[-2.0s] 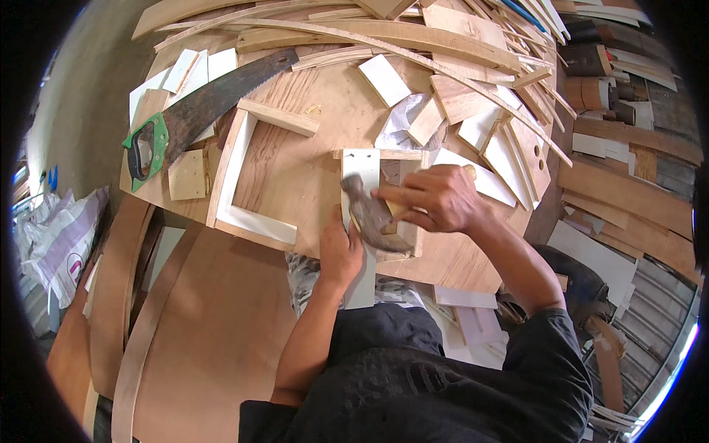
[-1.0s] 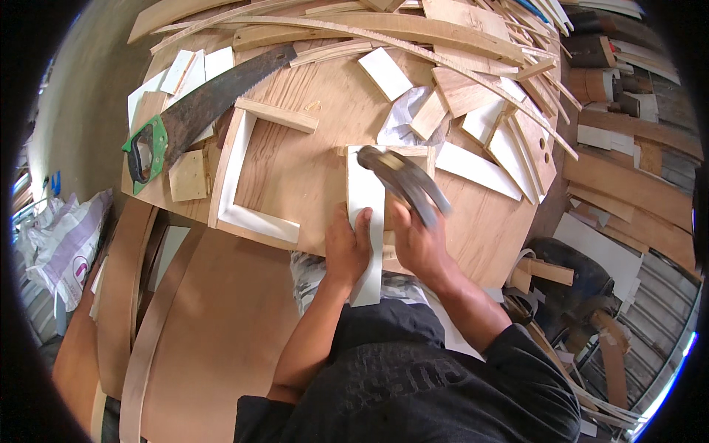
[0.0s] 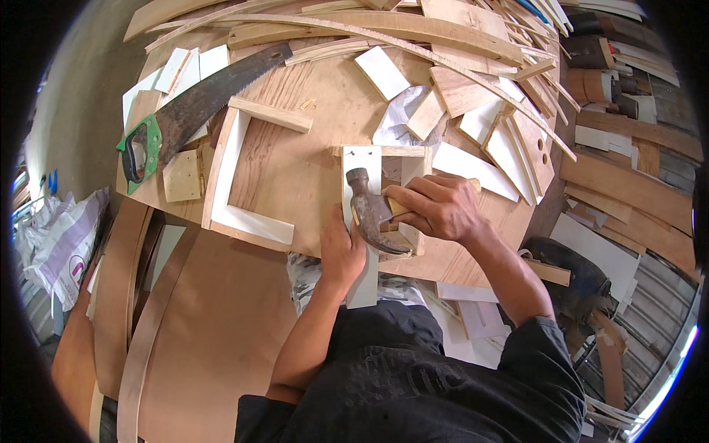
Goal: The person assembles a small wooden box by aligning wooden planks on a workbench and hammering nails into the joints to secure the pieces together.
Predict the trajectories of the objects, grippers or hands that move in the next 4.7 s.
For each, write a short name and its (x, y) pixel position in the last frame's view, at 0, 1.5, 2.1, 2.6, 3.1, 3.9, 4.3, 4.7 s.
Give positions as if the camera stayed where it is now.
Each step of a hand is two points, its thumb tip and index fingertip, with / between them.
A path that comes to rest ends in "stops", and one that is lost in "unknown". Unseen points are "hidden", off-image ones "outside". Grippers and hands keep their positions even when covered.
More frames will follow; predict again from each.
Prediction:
claw hammer with wooden handle: (379, 209) (405, 176) (404, 197) (403, 192) (387, 196) (405, 205) (423, 195) (443, 214)
wooden frame with long white plank nailed on: (377, 199) (377, 208) (376, 208) (376, 207) (378, 211) (380, 209) (378, 202) (375, 178)
left hand: (355, 219)/(348, 206) (363, 213)/(355, 211) (364, 214)/(356, 210) (364, 216)/(355, 214) (369, 213)/(359, 216) (367, 214)/(359, 213) (362, 204)/(356, 203) (355, 170)/(344, 178)
right hand: (395, 214)/(388, 183) (393, 195)/(393, 184) (380, 218)/(382, 203) (388, 211)/(389, 205) (382, 217)/(389, 198) (396, 214)/(398, 200) (407, 216)/(416, 195) (423, 226)/(436, 215)

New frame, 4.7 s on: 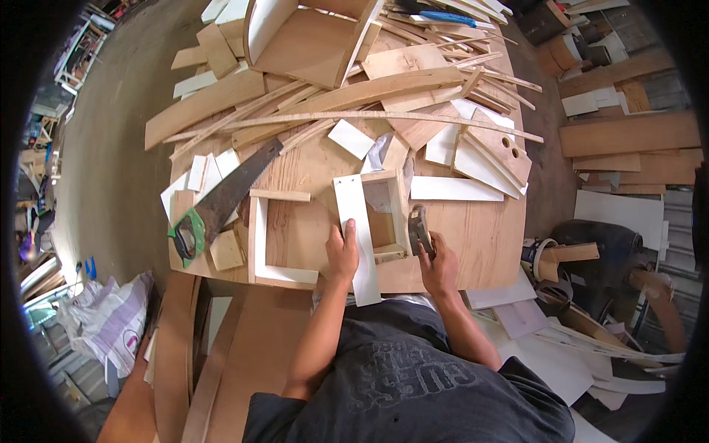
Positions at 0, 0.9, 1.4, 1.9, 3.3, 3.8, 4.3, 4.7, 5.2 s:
claw hammer with wooden handle: (421, 233) (436, 198) (443, 204) stops
wooden frame with long white plank nailed on: (369, 220) (365, 223) (363, 221) (377, 220) (371, 197) (371, 199) (356, 205) (371, 219) (360, 218)
left hand: (351, 219)/(347, 227) (347, 207)/(322, 191) (351, 232)/(339, 229) (358, 243)/(356, 215) (351, 218)/(318, 175) (340, 217)/(315, 197) (326, 210)/(307, 191) (308, 220)/(290, 194) (266, 242)/(254, 229)
right hand: (416, 246)/(425, 235) (434, 209)/(442, 194) (395, 233)/(404, 212) (402, 242)/(420, 215) (396, 222)/(407, 172) (358, 239)/(386, 177) (341, 232)/(370, 181) (336, 207)/(371, 175) (346, 192)/(377, 169)

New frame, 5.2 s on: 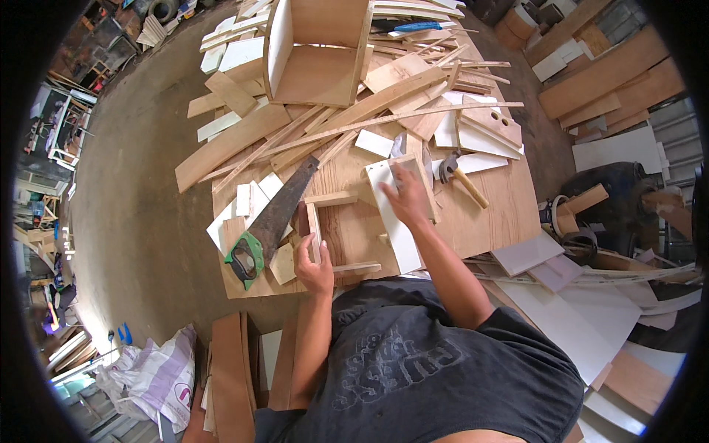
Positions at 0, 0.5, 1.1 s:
wooden frame with long white plank nailed on: (401, 204) (396, 204) (363, 200)
right hand: (384, 185)/(404, 160) (426, 211)/(433, 214) (393, 209)/(400, 214)

